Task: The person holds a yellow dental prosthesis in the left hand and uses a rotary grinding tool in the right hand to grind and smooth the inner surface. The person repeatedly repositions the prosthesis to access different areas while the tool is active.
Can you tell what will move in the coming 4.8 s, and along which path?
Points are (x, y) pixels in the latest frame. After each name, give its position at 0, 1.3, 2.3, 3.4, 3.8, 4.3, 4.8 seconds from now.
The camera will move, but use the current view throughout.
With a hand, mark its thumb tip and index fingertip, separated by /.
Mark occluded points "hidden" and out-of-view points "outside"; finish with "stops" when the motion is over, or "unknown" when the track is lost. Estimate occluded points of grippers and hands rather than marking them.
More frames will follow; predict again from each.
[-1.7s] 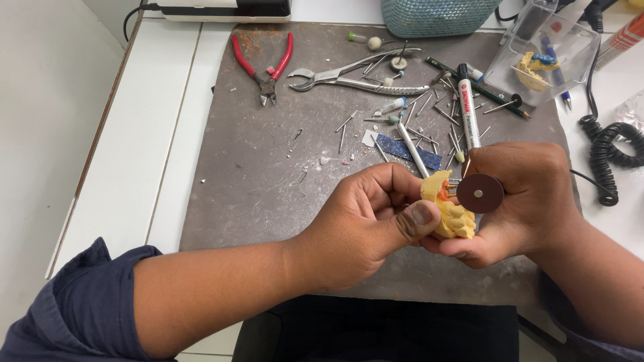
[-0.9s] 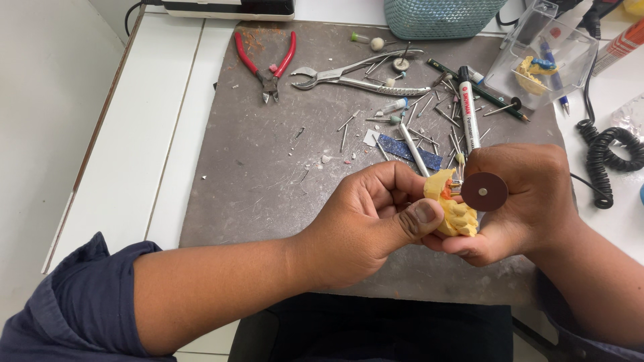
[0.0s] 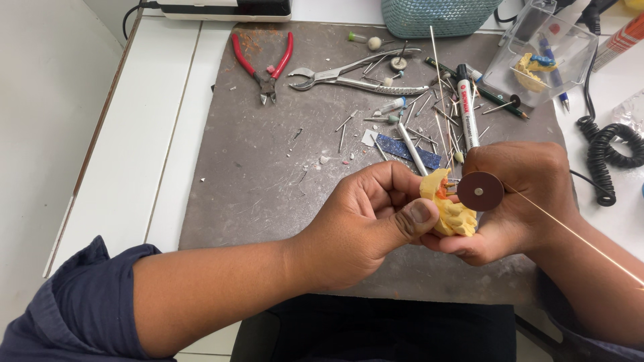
yellow dental model with metal pins: (447, 205) (436, 200) (435, 197) (428, 201) stops
rotary grinding tool with brown disc: (481, 191) (481, 191) (471, 198) (460, 202) stops
left hand: (426, 205)/(432, 202) (427, 238)/(407, 203) (444, 239)/(436, 159) (439, 243)/(428, 166) (440, 243)/(430, 166) (441, 246)/(429, 162) (442, 241)/(394, 133)
right hand: (441, 244)/(485, 196) (442, 235)/(481, 199) (431, 237)/(474, 209) stops

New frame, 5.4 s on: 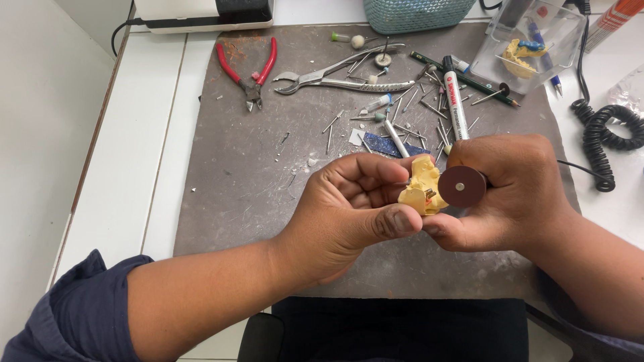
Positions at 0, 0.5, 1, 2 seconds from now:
left hand: (407, 209)/(402, 181) (404, 215)/(398, 196) (410, 223)/(398, 207) (414, 223)/(403, 213)

